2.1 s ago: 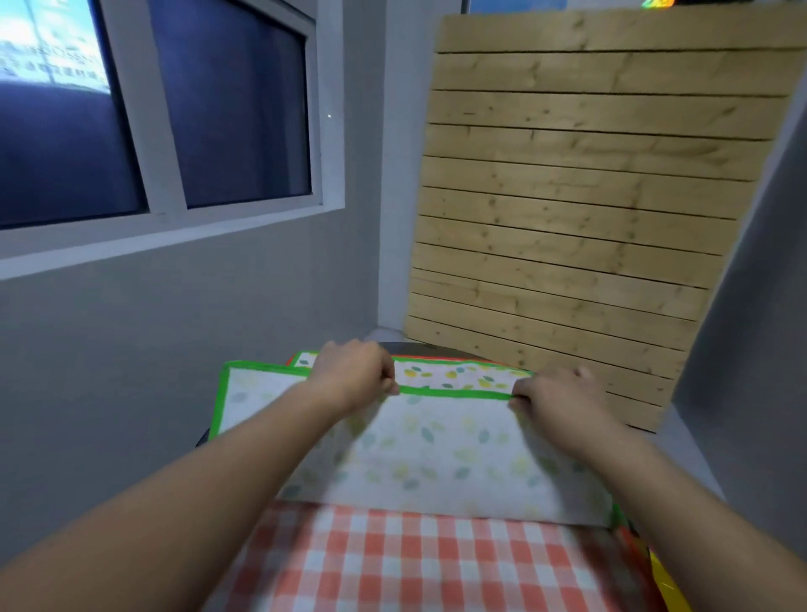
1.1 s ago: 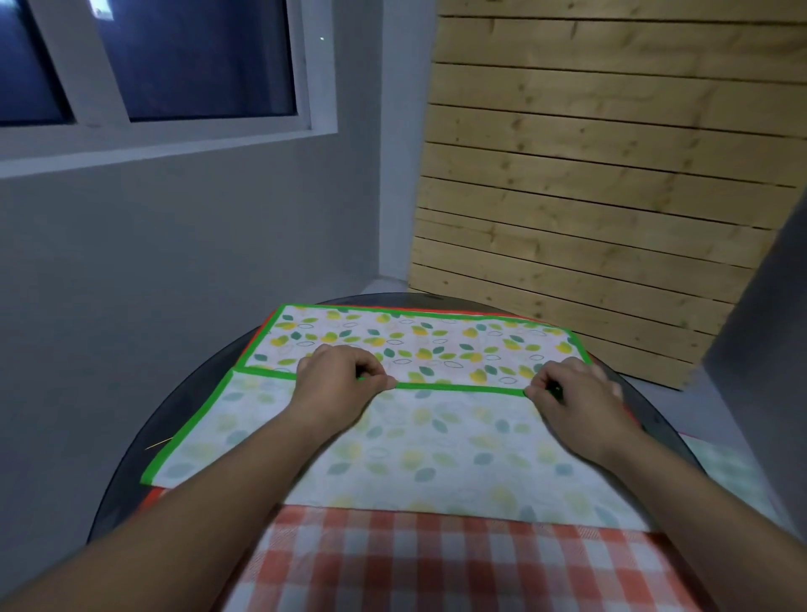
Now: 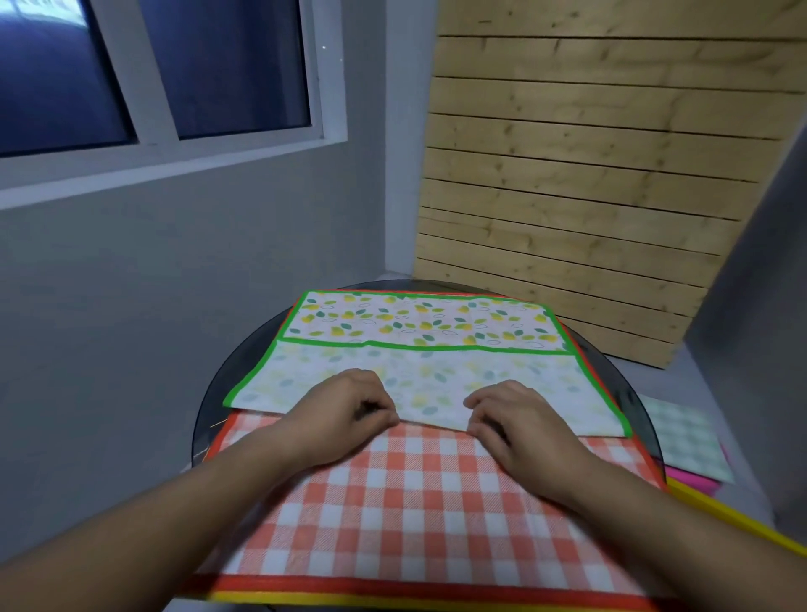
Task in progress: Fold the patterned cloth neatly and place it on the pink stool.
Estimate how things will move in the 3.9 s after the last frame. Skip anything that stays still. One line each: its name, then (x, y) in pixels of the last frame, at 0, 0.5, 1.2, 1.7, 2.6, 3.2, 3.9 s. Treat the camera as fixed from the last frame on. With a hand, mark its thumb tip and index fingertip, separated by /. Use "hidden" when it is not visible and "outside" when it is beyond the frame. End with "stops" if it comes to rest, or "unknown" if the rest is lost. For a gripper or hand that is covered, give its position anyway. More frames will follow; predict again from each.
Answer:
leaf-patterned cloth with green trim: (429, 360) (428, 401) (419, 406) (432, 401) (436, 439) (435, 443) (413, 442)
left hand: (397, 415)/(396, 421) (408, 469)/(393, 476) (422, 425)/(416, 390) (421, 423)/(409, 400) (435, 499)/(435, 428) (428, 502)/(429, 431) (397, 417)/(385, 374)
right hand: (472, 424)/(473, 433) (488, 497)/(495, 502) (470, 321)/(480, 318) (486, 295)/(490, 303) (525, 497)/(535, 500) (517, 501)/(522, 502) (428, 435)/(427, 390)

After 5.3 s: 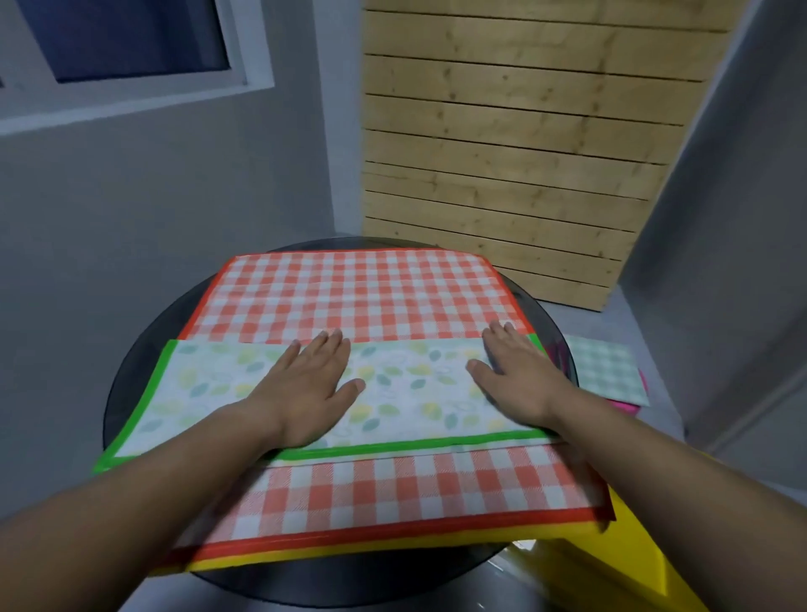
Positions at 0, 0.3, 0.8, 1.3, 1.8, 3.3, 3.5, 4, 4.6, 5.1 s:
leaf-patterned cloth with green trim: (372, 395) (359, 411) (332, 405) (342, 399) (332, 420) (343, 336) (351, 336) (353, 333) (353, 330) (346, 327)
left hand: (360, 379)/(350, 339) (363, 354)/(348, 355) (321, 346)/(298, 356) (313, 366)/(302, 331) outside/(337, 569) (321, 292)/(304, 277) (327, 302)/(301, 284) (313, 307)/(300, 294) (323, 311)/(313, 307) (337, 353)/(329, 317)
right hand: (471, 358)/(486, 322) (450, 348)/(455, 319) (397, 375)/(398, 382) (384, 473)/(378, 439) outside/(381, 593) (380, 282)/(383, 280) (383, 293)/(387, 286) (384, 302)/(388, 297) (381, 305)/(391, 303) (349, 360)/(349, 330)

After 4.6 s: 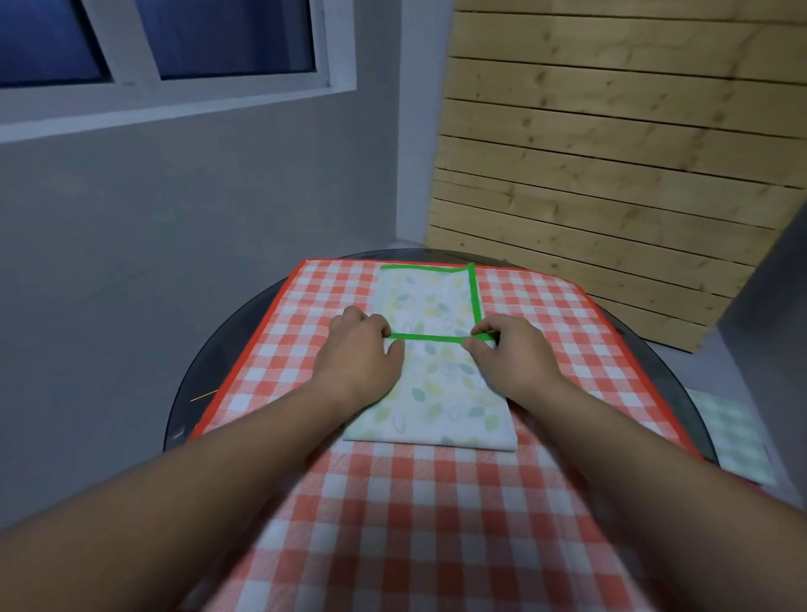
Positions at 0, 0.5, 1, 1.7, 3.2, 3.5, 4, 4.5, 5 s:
leaf-patterned cloth with green trim: (430, 358) (426, 357) (433, 361) (434, 359) (460, 385) (453, 362) (430, 370) (429, 376) (432, 381)
left hand: (400, 334)/(387, 327) (415, 386)/(406, 342) (423, 391)/(398, 343) (391, 355)/(386, 327) (419, 333)/(421, 359) (412, 354)/(412, 330) (389, 358)/(366, 351) (395, 372)/(366, 353) (405, 377)/(386, 345)
right hand: (464, 333)/(474, 330) (430, 399)/(428, 359) (466, 397)/(472, 348) (459, 369)/(463, 351) (538, 361)/(535, 366) (517, 300)/(534, 336) (483, 364)/(492, 330) (477, 374)/(477, 359) (483, 380)/(476, 359)

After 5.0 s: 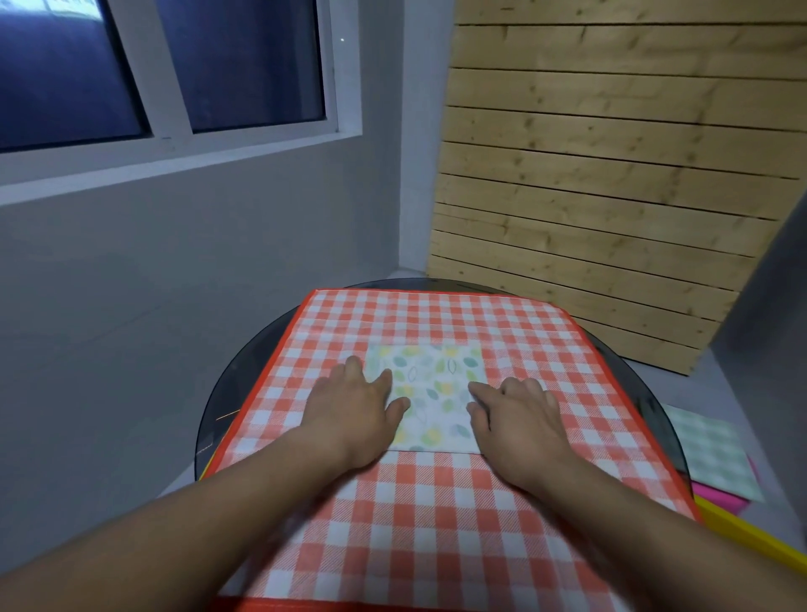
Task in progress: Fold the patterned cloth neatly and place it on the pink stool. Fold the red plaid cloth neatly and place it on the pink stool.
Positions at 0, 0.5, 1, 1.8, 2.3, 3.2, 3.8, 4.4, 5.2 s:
leaf-patterned cloth with green trim: (430, 396) (423, 396) (428, 399) (501, 366) (770, 376) (709, 444) (704, 445) (715, 444) (715, 444)
left hand: (406, 393)/(389, 365) (421, 406)/(415, 365) (411, 405)/(383, 372) (462, 360)/(434, 345) (724, 377)/(666, 335) (710, 439)/(686, 435) (704, 447)/(676, 438) (756, 380)/(694, 377) (450, 567)/(439, 557)
right hand: (475, 394)/(470, 377) (429, 407)/(431, 366) (461, 383)/(465, 357) (548, 360)/(559, 336) outside (744, 459)/(740, 452) (747, 456)/(737, 452) (805, 417)/(792, 413) (469, 579)/(471, 557)

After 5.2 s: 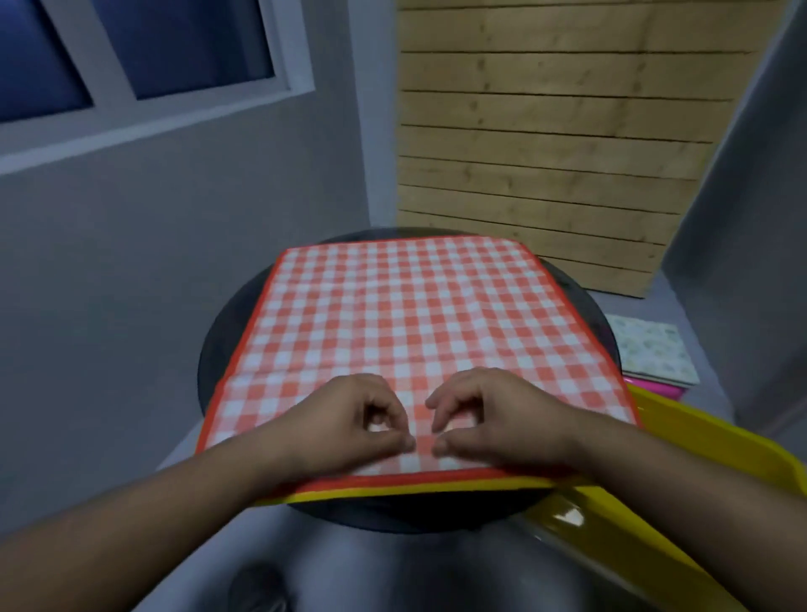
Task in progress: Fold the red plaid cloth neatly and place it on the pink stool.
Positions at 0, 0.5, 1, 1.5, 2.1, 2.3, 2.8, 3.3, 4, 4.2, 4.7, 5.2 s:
red plaid cloth: (410, 343) (413, 340) (416, 332) (414, 322) (426, 315) (423, 321) (419, 329) (421, 328) (413, 311) stops
left hand: (419, 442)/(410, 437) (403, 493)/(402, 463) (405, 480)/(402, 461) (391, 375)/(394, 376) (392, 253)/(382, 255) (392, 251)/(383, 259) (394, 285)/(387, 289) (393, 285)/(385, 290) (395, 313)/(400, 318) (396, 339)/(400, 321) (350, 344)/(324, 313) (396, 325)/(397, 302)
right hand: (433, 446)/(435, 433) (420, 499)/(424, 482) (420, 460)/(425, 465) (434, 385)/(441, 378) (462, 238)/(464, 245) (459, 248)/(460, 256) (447, 279)/(458, 286) (457, 278)/(459, 283) (408, 315)/(403, 298) (416, 345)/(417, 314) stops

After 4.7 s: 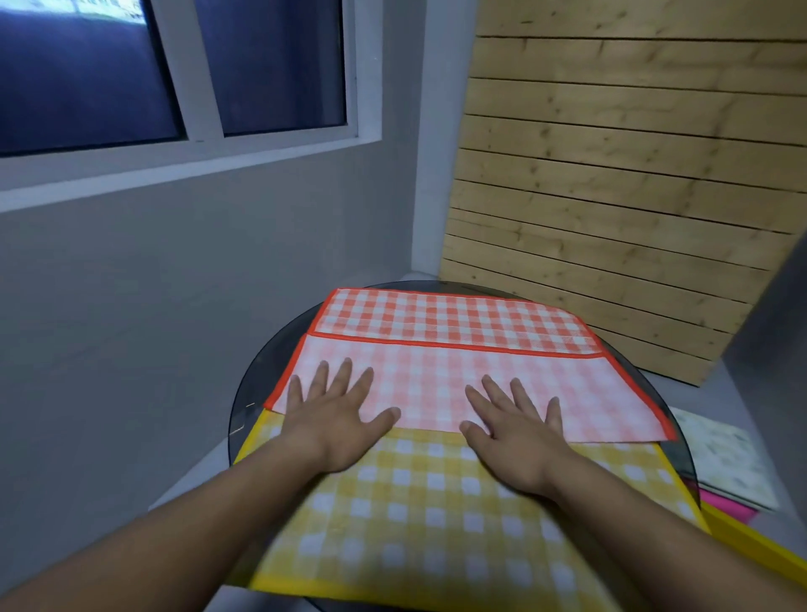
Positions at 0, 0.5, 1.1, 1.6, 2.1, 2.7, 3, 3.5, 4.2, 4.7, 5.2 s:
red plaid cloth: (454, 358) (455, 359) (456, 359) (446, 356) (437, 360) (438, 360) (451, 355) (477, 368) (465, 389) (466, 390) (457, 395)
left hand: (395, 405)/(370, 363) (445, 391)/(447, 364) (455, 396)/(444, 376) (480, 376)/(467, 357) (481, 375)/(466, 352) (481, 375)/(465, 355) (481, 375)/(466, 357) (503, 371)/(497, 353) (451, 423)/(456, 388) (454, 430)/(455, 394) (430, 369)/(436, 338)
right hand: (466, 417)/(467, 380) (465, 415)/(465, 381) (575, 392)/(582, 389) (530, 307)/(532, 313) (493, 301)/(499, 295) (493, 300)/(500, 297) (498, 276)/(501, 275) (534, 350)/(535, 352) (532, 442)/(532, 443) (528, 432)/(529, 434) (457, 377)/(460, 344)

